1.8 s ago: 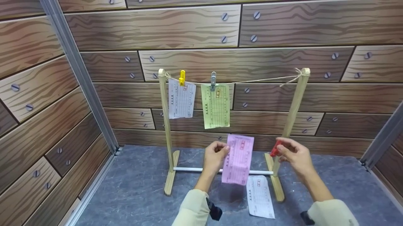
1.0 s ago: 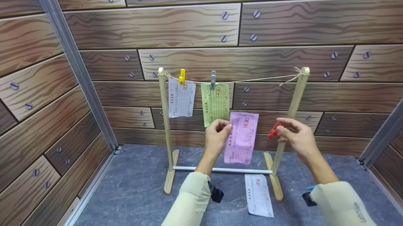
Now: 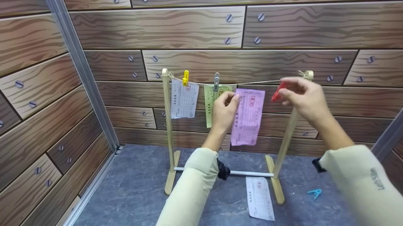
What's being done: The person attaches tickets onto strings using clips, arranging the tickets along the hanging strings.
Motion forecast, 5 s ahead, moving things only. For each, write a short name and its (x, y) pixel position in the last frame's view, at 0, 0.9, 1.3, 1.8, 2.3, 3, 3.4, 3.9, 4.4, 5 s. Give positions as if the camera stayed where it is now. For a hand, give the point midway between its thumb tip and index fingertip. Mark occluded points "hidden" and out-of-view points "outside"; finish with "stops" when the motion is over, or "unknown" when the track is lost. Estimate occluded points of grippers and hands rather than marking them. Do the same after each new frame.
pink paper ticket: (248, 117) (253, 110) (250, 110) (252, 112) (251, 113) (248, 106) stops
red clip: (278, 92) (265, 66) (261, 70) (252, 81) (249, 85) stops
left hand: (244, 101) (242, 86) (243, 89) (244, 92) (244, 91) (239, 117) (245, 152) (248, 186) stops
right hand: (282, 91) (269, 67) (264, 70) (256, 78) (253, 83) (307, 110) (313, 137) (319, 185) (316, 194) (318, 194)

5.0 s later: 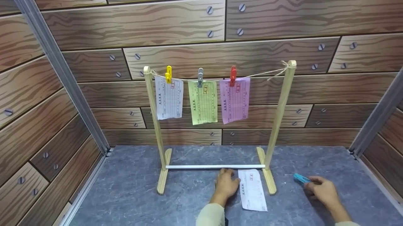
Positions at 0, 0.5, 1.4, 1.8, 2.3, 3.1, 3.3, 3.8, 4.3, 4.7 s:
white paper ticket: (253, 190) (253, 190) (246, 191) (244, 187) (239, 180) (237, 171) (237, 168) (239, 160) (245, 150) (249, 143)
blue clip: (302, 179) (293, 177) (292, 177) (291, 177) (291, 175) (291, 162) (289, 158) (280, 150) (277, 141) (277, 132)
left hand: (241, 176) (245, 179) (242, 186) (239, 180) (236, 172) (234, 163) (233, 161) (235, 152) (241, 143) (245, 135)
right hand: (309, 181) (303, 180) (300, 178) (297, 175) (297, 170) (295, 157) (294, 155) (286, 147) (283, 138) (284, 130)

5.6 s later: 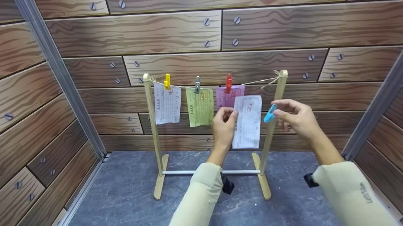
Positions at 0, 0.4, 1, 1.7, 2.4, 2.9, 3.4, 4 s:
white paper ticket: (247, 122) (246, 105) (255, 99) (262, 101) (261, 103) (259, 106) (261, 107) hidden
blue clip: (270, 114) (270, 105) (270, 103) (269, 81) (260, 79) (260, 83) (259, 81) (259, 80)
left hand: (241, 116) (241, 106) (250, 97) (255, 98) (254, 101) stops
right hand: (277, 112) (277, 104) (278, 103) (276, 80) (266, 74) (264, 78) (264, 80) unknown

